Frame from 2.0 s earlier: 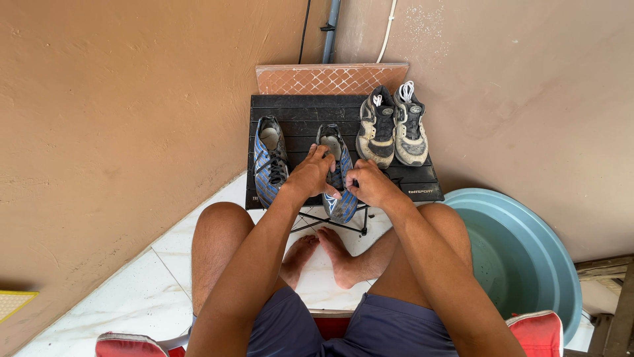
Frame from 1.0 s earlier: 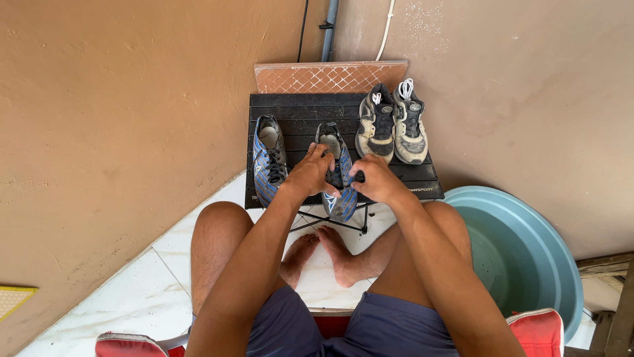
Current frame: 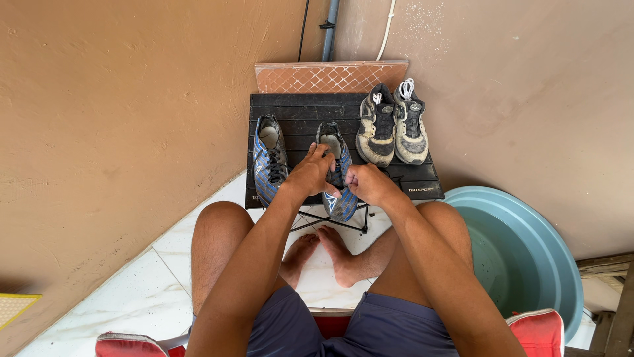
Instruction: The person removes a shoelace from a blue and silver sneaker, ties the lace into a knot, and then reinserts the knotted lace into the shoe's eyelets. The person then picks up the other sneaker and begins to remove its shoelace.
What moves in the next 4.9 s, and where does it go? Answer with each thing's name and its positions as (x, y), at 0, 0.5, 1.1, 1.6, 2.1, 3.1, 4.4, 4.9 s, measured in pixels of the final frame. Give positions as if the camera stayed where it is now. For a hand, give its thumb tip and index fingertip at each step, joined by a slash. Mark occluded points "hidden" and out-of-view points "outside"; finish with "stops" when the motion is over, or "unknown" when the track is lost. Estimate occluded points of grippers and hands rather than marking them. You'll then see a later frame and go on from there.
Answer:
black shoelace: (342, 180) (374, 184) (349, 181) (344, 183) (348, 184) (369, 183) (348, 171) (340, 164)
left hand: (336, 199)/(331, 171) (337, 199)/(331, 172) (333, 198)/(333, 171) (335, 205)/(334, 169) (335, 205)/(334, 169) (336, 204)/(335, 170) (344, 192)/(340, 158) (334, 172)/(340, 160)
right hand: (352, 188)/(351, 186) (378, 178)/(378, 173) (357, 186)/(354, 179) (350, 189)/(352, 185) (356, 187)/(358, 183) (372, 179)/(369, 167) (348, 172)/(349, 169) (347, 167)/(343, 161)

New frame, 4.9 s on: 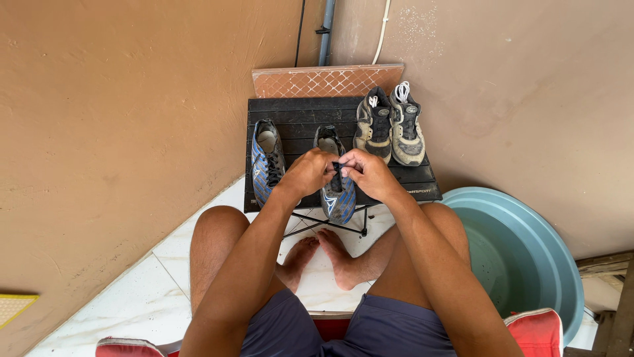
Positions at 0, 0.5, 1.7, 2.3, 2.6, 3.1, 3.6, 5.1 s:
black shoelace: (338, 168) (333, 167) (322, 155) (318, 155) (314, 149) (310, 153) (336, 176) (331, 164)
left hand: (331, 175)/(338, 163) (333, 181)/(336, 161) (308, 123)/(351, 134) (297, 119)/(347, 125) (285, 116)/(341, 114) (295, 117)/(339, 119) (352, 167)/(357, 166) (342, 158)/(357, 133)
right hand: (344, 170)/(341, 164) (339, 170)/(339, 168) (332, 170)/(334, 160) (336, 166)/(333, 159) (351, 157)/(346, 150) (335, 180)/(333, 180) (354, 154)/(350, 164) (347, 167)/(344, 174)

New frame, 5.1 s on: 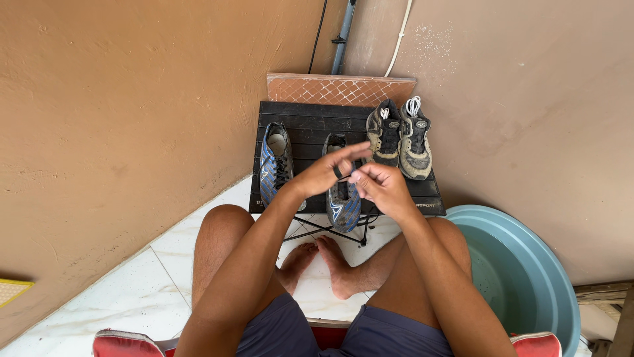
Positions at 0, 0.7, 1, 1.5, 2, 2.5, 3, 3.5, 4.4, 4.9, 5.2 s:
black shoelace: (340, 172) (328, 162) (325, 162) (332, 172) (334, 173) (329, 165) (317, 151) (358, 179) (338, 167) (346, 169) (345, 167)
left hand: (353, 166)/(368, 143) (331, 137)/(353, 139) (307, 122)/(365, 126) (346, 174)/(355, 123) (349, 177)/(348, 140) (324, 133)/(366, 139) (287, 117)/(332, 103) (361, 206)/(369, 154) (345, 144)/(366, 142) (360, 154)/(370, 156) (357, 155)/(368, 152)
right hand: (356, 176)/(352, 182) (350, 185)/(350, 184) (357, 177)/(356, 173) (355, 179)/(351, 186) (345, 191)/(349, 192) (360, 176)/(355, 171) (345, 188)/(341, 186) (361, 176)/(360, 184) (336, 183)/(337, 173) (345, 176)/(344, 180) (347, 174)/(346, 175)

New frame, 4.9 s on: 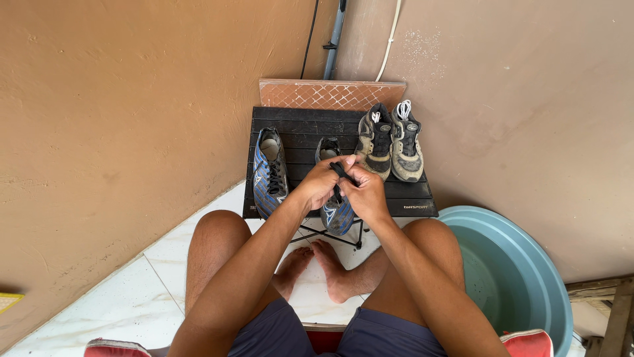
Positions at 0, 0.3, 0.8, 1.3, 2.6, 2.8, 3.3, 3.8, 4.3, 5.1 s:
black shoelace: (340, 172) (338, 170) (343, 170) (346, 167) (365, 158) (363, 160) (361, 162) (363, 165) (354, 163) (340, 179)
left hand: (353, 157)/(363, 159) (350, 158)/(360, 155) (348, 177)/(361, 155) (319, 140)/(319, 128) (356, 157)/(366, 147) (350, 161)/(359, 160) (345, 166)/(354, 170) (344, 176)/(349, 178) (340, 170)/(345, 174) (339, 176)/(344, 170)
right hand: (338, 179)/(338, 183) (341, 177)/(339, 178) (344, 175)/(341, 176) (344, 170)/(348, 175) (358, 163)/(357, 165) (358, 164)/(356, 165) (355, 166)/(353, 163) (384, 153)/(370, 157) (347, 175)/(344, 169) (346, 186)/(345, 180)

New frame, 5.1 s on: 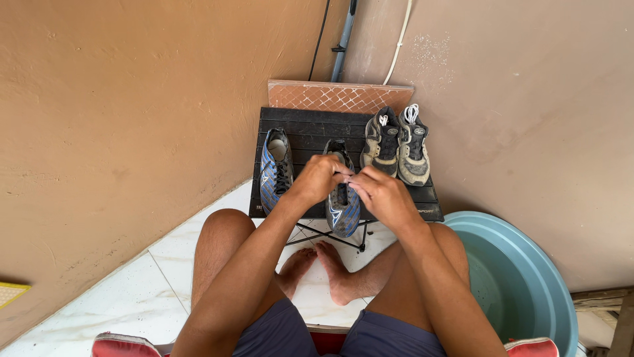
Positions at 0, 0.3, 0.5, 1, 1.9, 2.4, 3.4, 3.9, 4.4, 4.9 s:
black shoelace: (347, 180) (367, 187) (368, 179) (361, 167) (360, 162) (371, 181) (372, 181) (364, 158) (364, 165) (364, 173)
left hand: (345, 178)/(351, 172) (355, 185)/(361, 180) (356, 182)/(359, 178) (351, 170)/(350, 164) (351, 164)/(355, 153) (359, 177)/(357, 168) (359, 181)/(361, 173) (356, 161)/(359, 152) (360, 169)/(363, 160) (356, 176)/(361, 163)
right hand: (352, 188)/(352, 182) (368, 176)/(366, 171) (372, 174)/(370, 171) (359, 184)/(358, 178) (362, 184)/(360, 177) (377, 169)/(377, 163) (373, 174)/(373, 168) (365, 173)/(363, 169) (365, 171)/(366, 164) (365, 176)/(370, 169)

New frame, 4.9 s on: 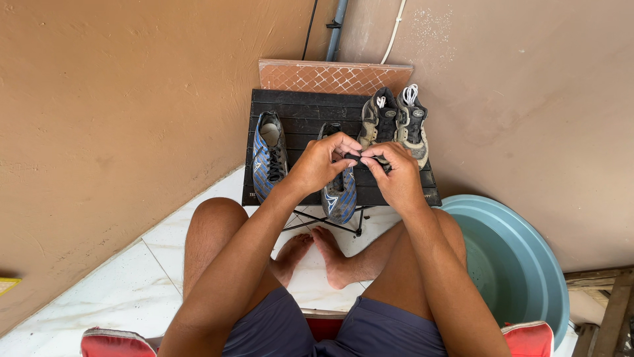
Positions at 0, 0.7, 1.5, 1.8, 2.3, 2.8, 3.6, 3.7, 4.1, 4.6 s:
left hand: (353, 162)/(358, 147) (361, 154)/(358, 154) (358, 152)/(361, 144) (355, 148)/(359, 139) (359, 153)/(363, 145) (356, 153)/(361, 147) (360, 156)/(362, 151) (360, 156)/(361, 151) (360, 151)/(364, 146) (362, 157)/(365, 149)
right hand: (362, 161)/(367, 154) (373, 146)/(375, 146) (368, 150)/(368, 145) (370, 150)/(370, 143) (373, 148)/(374, 144) (370, 153)/(371, 146) (369, 153)/(373, 148) (368, 153)/(372, 149) (371, 151)/(374, 143) (374, 155)/(377, 151)

